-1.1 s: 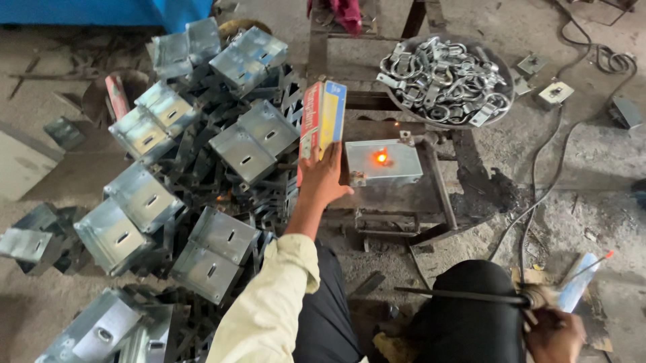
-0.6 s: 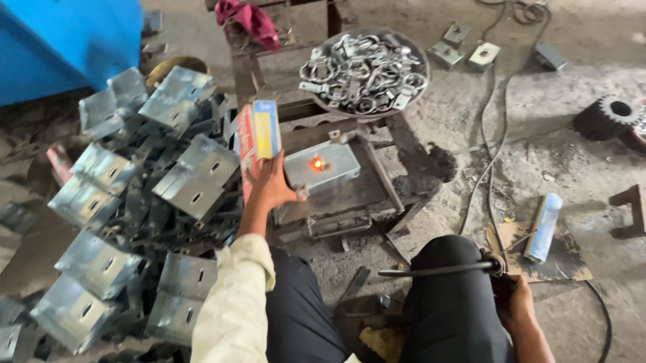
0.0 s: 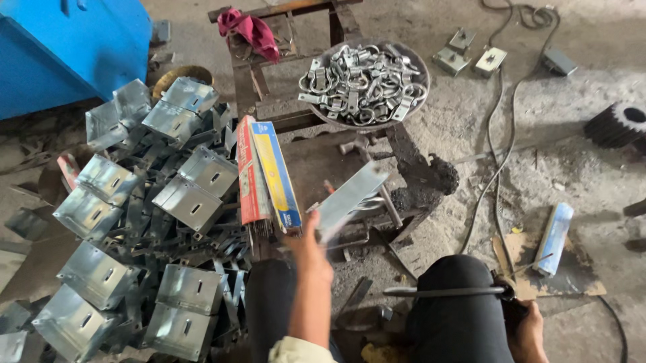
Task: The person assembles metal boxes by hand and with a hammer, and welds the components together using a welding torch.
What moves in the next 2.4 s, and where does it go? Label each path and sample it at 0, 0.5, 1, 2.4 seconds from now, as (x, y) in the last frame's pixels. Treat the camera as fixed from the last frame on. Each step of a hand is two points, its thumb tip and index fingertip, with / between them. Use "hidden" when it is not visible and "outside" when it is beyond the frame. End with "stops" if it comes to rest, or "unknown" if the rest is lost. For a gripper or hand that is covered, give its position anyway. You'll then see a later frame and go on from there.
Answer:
welded metal box: (349, 200) (471, 84) (429, 182) hidden
welding torch with dark bar: (495, 291) (491, 291) (482, 272) hidden
left hand: (317, 214)/(296, 223) (410, 129)/(408, 122) (238, 285)/(250, 252) (181, 354)/(183, 350)
right hand: (524, 295)/(505, 286) (516, 291)/(500, 288) (498, 272)/(500, 274) (330, 269)/(325, 262)

